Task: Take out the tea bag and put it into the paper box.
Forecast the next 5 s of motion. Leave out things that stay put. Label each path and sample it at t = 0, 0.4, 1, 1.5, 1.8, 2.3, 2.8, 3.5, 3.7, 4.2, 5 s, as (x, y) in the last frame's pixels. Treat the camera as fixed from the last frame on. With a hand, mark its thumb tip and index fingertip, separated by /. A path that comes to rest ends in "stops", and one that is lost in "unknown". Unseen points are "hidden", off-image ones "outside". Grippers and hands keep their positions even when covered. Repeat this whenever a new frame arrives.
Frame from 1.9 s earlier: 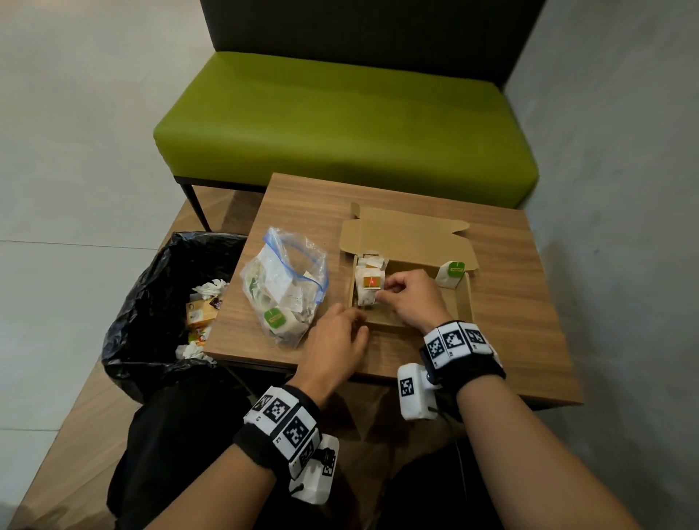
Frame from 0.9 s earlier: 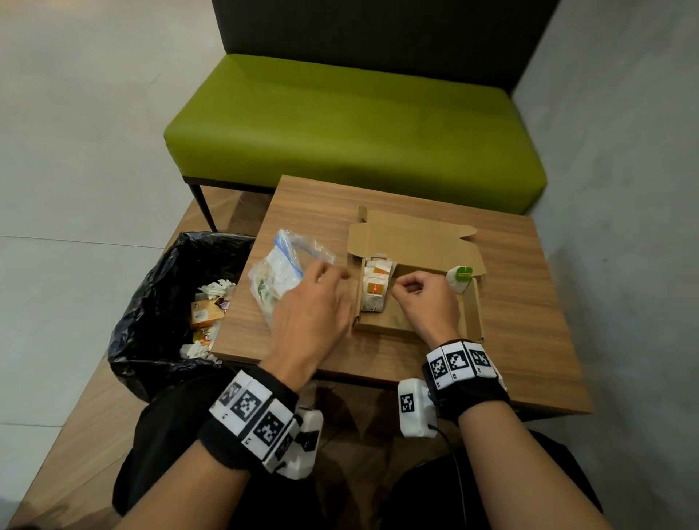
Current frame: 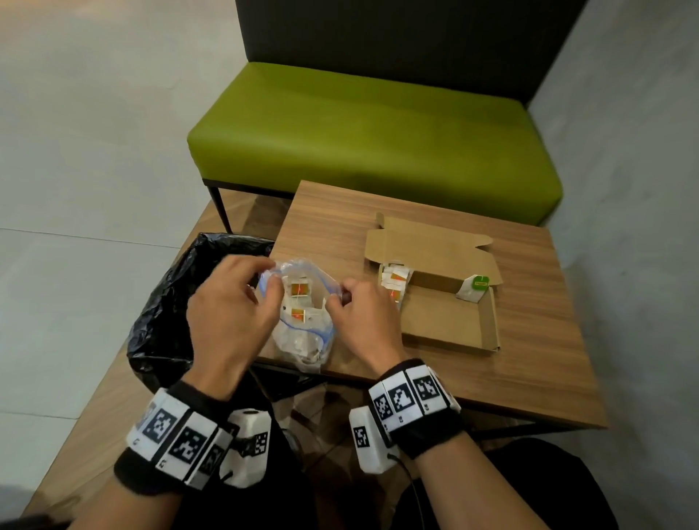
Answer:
clear zip bag of tea bags: (300, 314) (305, 321) (313, 325) (347, 386) (374, 433) (395, 474) (382, 423) (377, 404) (373, 394) (375, 388) (382, 398)
left hand: (280, 274)/(275, 262) (286, 281)/(289, 296) (300, 279)/(310, 293) (326, 338)/(330, 341) (351, 397)/(373, 407) (404, 408)/(401, 408) (347, 362)/(353, 407) (372, 360)/(359, 382) (365, 348)/(358, 381) (359, 350)/(361, 346) (379, 352)/(371, 385)
right hand: (332, 293)/(337, 312) (332, 302)/(333, 303) (337, 292)/(340, 272) (380, 356)/(370, 349) (417, 392)/(399, 392) (414, 407)/(396, 422) (426, 409)/(414, 418) (407, 360)/(401, 359) (387, 377)/(398, 369) (410, 348)/(394, 371) (423, 365)/(408, 371)

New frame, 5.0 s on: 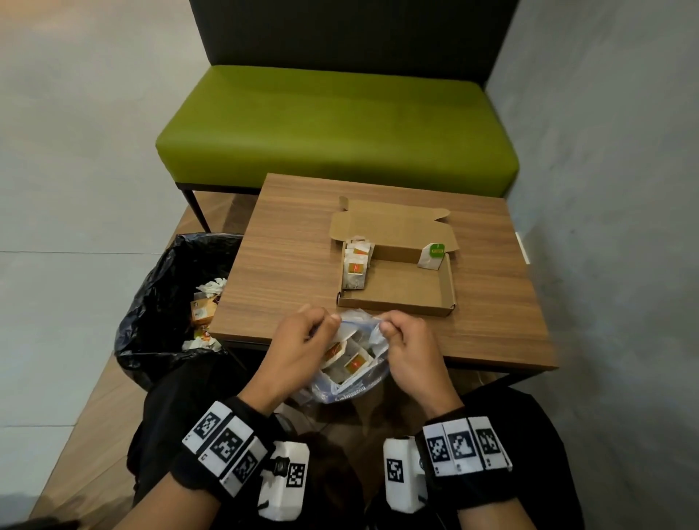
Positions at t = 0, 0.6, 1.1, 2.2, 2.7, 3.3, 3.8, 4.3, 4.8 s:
clear zip bag of tea bags: (348, 358) (344, 366) (353, 356) (332, 332) (291, 314) (293, 314) (260, 274) (266, 272) (270, 270)
tea bag with orange tag: hidden hidden hidden hidden hidden hidden (332, 284) (355, 277) (352, 278)
left hand: (337, 313)/(330, 342) (345, 319)/(333, 332) (323, 315)/(323, 337) (294, 292)/(302, 317) (267, 277)/(267, 305) (264, 279)/(274, 292) (219, 264)/(236, 281) (245, 280)/(234, 273) (253, 278)/(241, 254)
right hand: (380, 322)/(367, 329) (358, 306)/(357, 298) (392, 337)/(380, 330) (374, 317)/(367, 306) (301, 318)/(296, 284) (300, 299)/(297, 285) (345, 276)/(343, 265) (366, 269)/(365, 263) (349, 268)/(348, 261)

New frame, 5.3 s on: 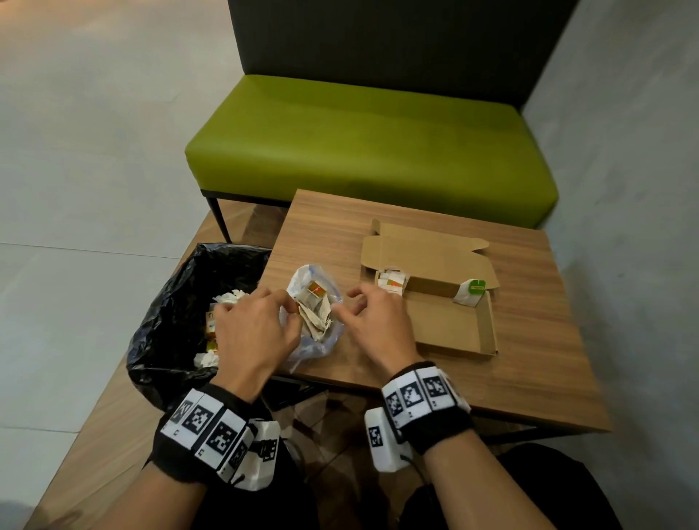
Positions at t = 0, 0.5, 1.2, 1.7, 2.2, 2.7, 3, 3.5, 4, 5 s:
clear zip bag of tea bags: (312, 314) (309, 319) (307, 329) (313, 303) (306, 300) stops
tea bag with orange tag: hidden hidden hidden (373, 301) (401, 357) (398, 367) (416, 334) (390, 321) stops
left hand: (295, 311)/(294, 312) (293, 305)/(313, 282) (288, 330)/(309, 286) (315, 296)/(307, 268) (403, 367)/(410, 351) (388, 357)/(402, 363) (386, 340)/(386, 326) (385, 344)/(385, 320) (385, 351)/(387, 326) (381, 355)/(387, 327)
right hand: (333, 301)/(344, 293) (338, 303)/(326, 301) (320, 311)/(331, 307) (375, 298)/(373, 318) (406, 348)/(390, 368) (402, 368)/(403, 363) (420, 336)/(420, 331) (391, 318)/(397, 320) (379, 325)/(395, 315) (375, 305)/(406, 293)

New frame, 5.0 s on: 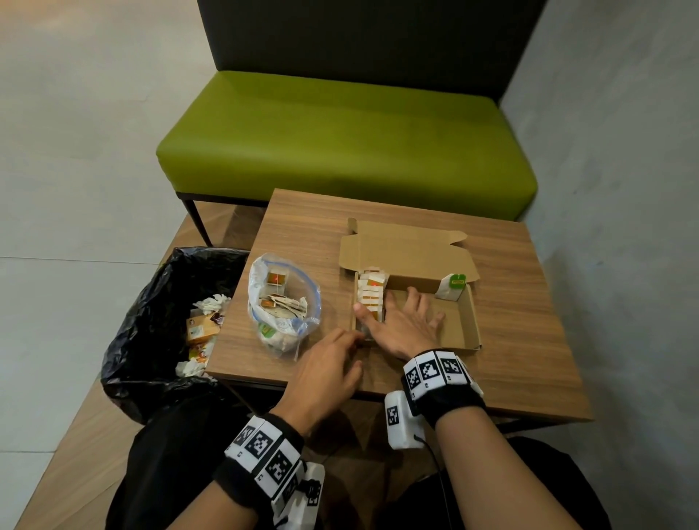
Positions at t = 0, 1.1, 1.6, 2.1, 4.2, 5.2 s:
tea bag with orange tag: hidden hidden hidden hidden (282, 297) (403, 373)
left hand: (364, 358)/(369, 328) (250, 292)/(262, 291) (272, 315)/(266, 282) (277, 319)/(273, 283) (346, 393)/(338, 385) (369, 382)/(366, 368)
right hand: (356, 306)/(388, 291) (312, 301)/(302, 297) (288, 328)/(301, 305) (294, 313)/(303, 304) (284, 312)/(289, 297) (399, 379)/(402, 369)

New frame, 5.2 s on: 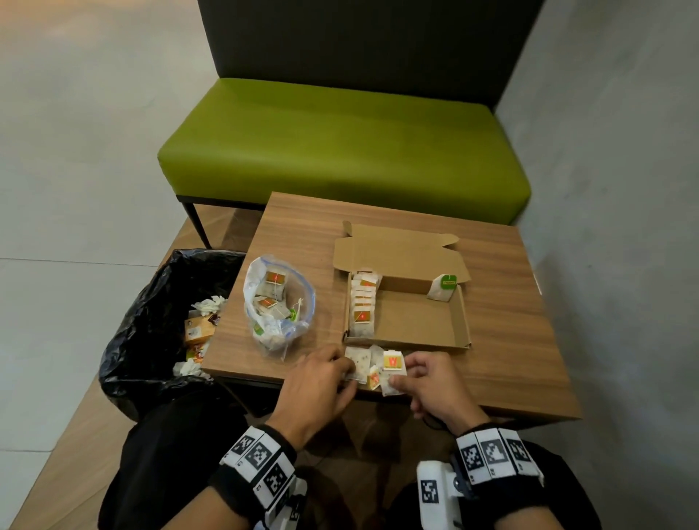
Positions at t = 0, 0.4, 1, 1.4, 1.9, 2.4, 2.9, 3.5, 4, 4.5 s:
tea bag with orange tag: (393, 370) (410, 370) (428, 368) (435, 364) (433, 369) (432, 373) (430, 378) (393, 358) (383, 365) (412, 381)
tea bag with orange tag: (375, 367) (395, 364) (395, 364) (385, 380) (372, 358) (367, 371) (370, 368) (378, 364) hidden hidden
tea bag with loose orange tag: (357, 364) (340, 353) (329, 351) hidden hidden hidden hidden hidden hidden (339, 355)
left hand: (360, 379)/(358, 366) (344, 359)/(333, 349) (384, 378)/(379, 360) (360, 364)/(370, 348) (369, 354)/(374, 342) (365, 354)/(369, 363) (366, 353)/(371, 354) (374, 348)/(380, 348) (374, 350)/(379, 349) (331, 343)/(335, 342)
right hand: (389, 377)/(393, 367) (409, 373)/(410, 363) (412, 372)/(424, 352) (383, 384)/(379, 365) (382, 359)/(376, 347) (382, 355)/(381, 354) (431, 378)/(441, 376) (392, 362)/(407, 350) (391, 354)/(397, 343) (421, 372)/(420, 372)

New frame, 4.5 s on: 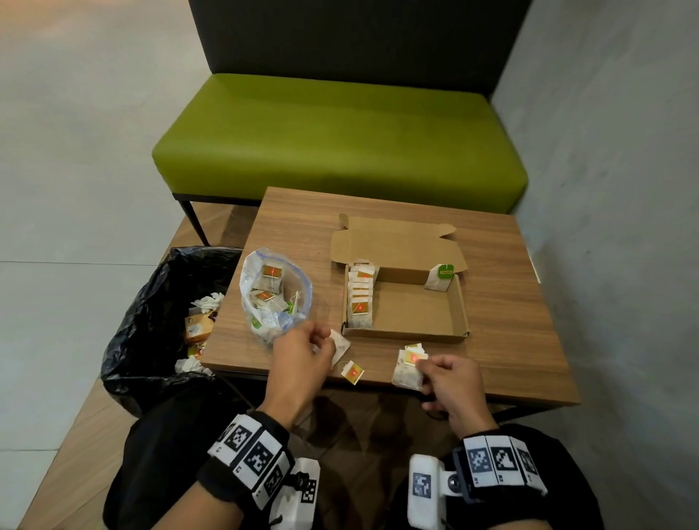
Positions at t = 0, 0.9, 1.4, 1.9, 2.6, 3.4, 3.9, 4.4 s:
tea bag with loose orange tag: (337, 346) (333, 352) (336, 342) (349, 339) (357, 351) (330, 333) (343, 328) (352, 335)
left hand: (329, 335)/(333, 333) (328, 367)/(331, 349) (330, 354)/(331, 331) (344, 358)/(348, 340) (350, 342)/(353, 327) (326, 324)/(326, 324) (335, 321)/(336, 319) (343, 329)/(345, 325)
right hand: (420, 361)/(419, 361) (353, 375)/(348, 366) (375, 345)/(378, 334) (359, 342)/(357, 334) (384, 331)/(337, 356) (351, 383)/(341, 393) (339, 375)/(332, 368) (345, 364)/(341, 358)

